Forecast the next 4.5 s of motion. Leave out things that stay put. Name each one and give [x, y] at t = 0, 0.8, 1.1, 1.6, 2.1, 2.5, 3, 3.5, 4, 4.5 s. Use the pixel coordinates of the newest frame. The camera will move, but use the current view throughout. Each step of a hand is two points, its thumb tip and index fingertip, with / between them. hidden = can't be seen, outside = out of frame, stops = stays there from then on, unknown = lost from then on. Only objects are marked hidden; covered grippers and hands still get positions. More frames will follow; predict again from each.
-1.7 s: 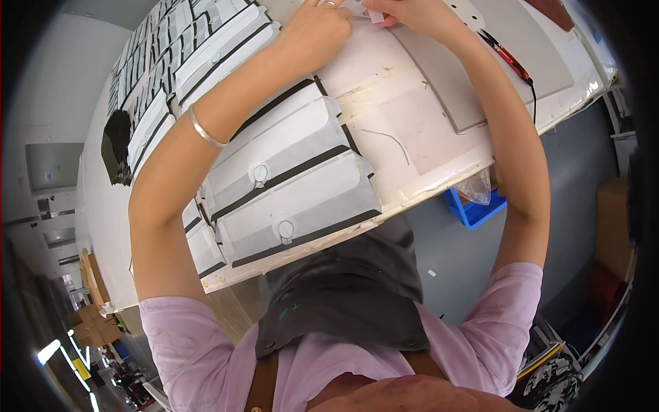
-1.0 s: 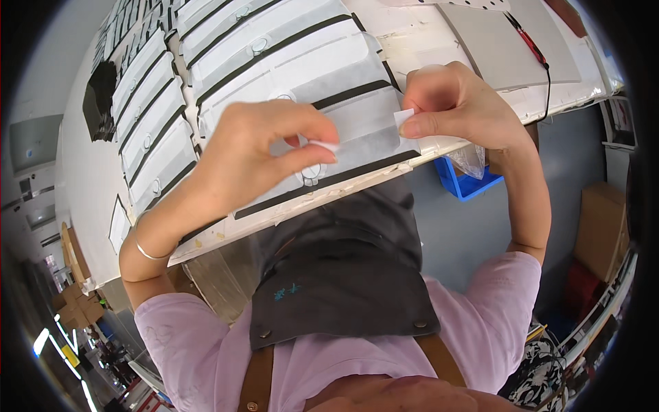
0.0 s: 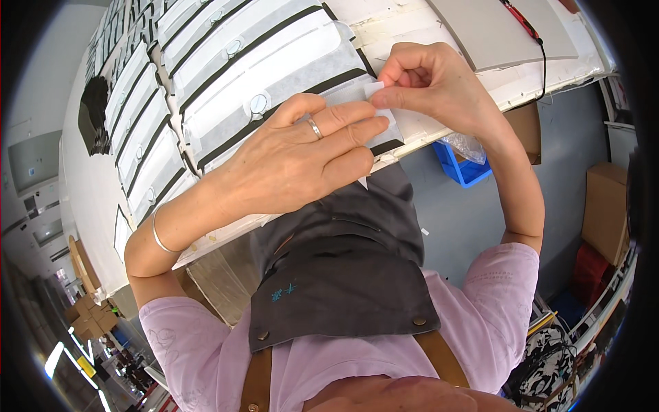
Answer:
small white tape strip: [364, 181] [349, 142] [341, 96] [340, 49] stops
left hand: [346, 168]/[346, 161] [333, 141]/[334, 134] [339, 119]/[312, 110] [328, 83]/[318, 55] [338, 121]/[343, 59] [336, 120]/[341, 58] [335, 100]/[328, 44] outside outside outside
right hand: [375, 99]/[385, 95] [379, 90]/[363, 44] [379, 93]/[367, 45] [346, 39]/[357, 34] [348, 38]/[354, 31] [342, 40]/[341, 29] [344, 25]/outside outside outside outside

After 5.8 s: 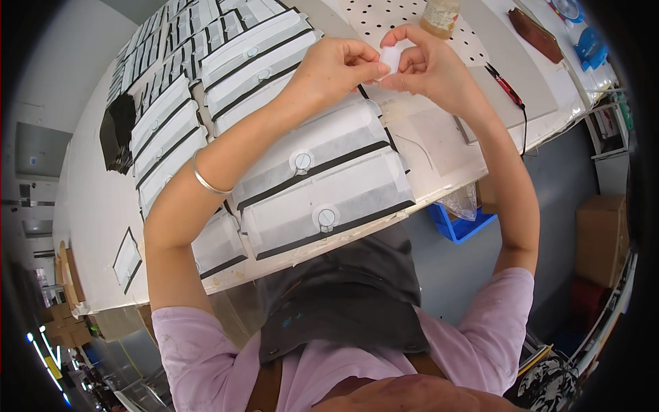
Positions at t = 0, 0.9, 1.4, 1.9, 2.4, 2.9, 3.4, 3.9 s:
small white tape strip: [390, 59] [326, 44] [368, 80] [347, 74] stops
small white tape strip: [387, 62] [324, 49] [315, 83] [323, 86] [332, 90] [339, 94] [341, 95] [321, 45]
left hand: [388, 70]/[377, 72] [331, 54]/[324, 60] [316, 82]/[310, 90] [319, 105]/[323, 101] [322, 109]/[327, 105] [319, 94]/[328, 88] [323, 97]/[327, 89] [321, 54]/[314, 61]
right hand: [386, 83]/[386, 51] [329, 43]/[332, 44] [368, 70]/[370, 69] [341, 65]/[344, 65] [342, 66]/[343, 63] [345, 80]/[350, 63] [347, 77]/[356, 61] [329, 30]/[331, 29]

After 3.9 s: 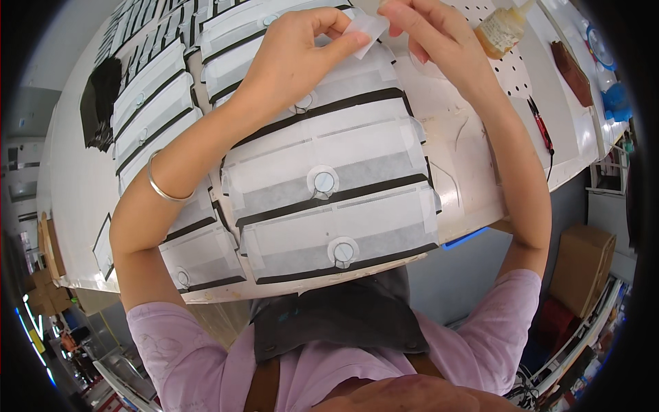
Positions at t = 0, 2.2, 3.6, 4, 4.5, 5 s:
left hand: [366, 44]/[351, 49] [328, 27]/[329, 19] [307, 11]/[337, 0] [308, 11]/[338, 0] [322, 10]/[345, 3] [360, 75]/[366, 66]
right hand: [383, 16]/[382, 15] [399, 9]/[379, 0] outside outside outside [414, 84]/[413, 77]

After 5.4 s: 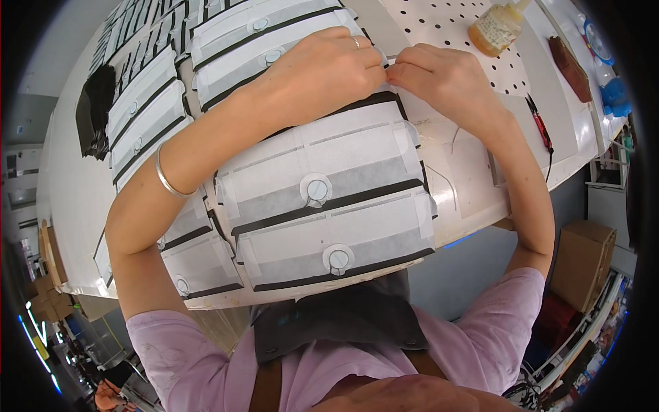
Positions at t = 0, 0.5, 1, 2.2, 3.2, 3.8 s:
left hand: [364, 86]/[367, 78] [369, 75]/[368, 71] [373, 62]/[370, 58] [367, 80]/[372, 73] [371, 77]/[372, 74] [347, 96]/[340, 91]
right hand: [407, 83]/[403, 77] [401, 86]/[397, 91] [397, 90]/[388, 86] [391, 90]/[387, 91] [390, 90]/[387, 92] [384, 82]/[387, 92]

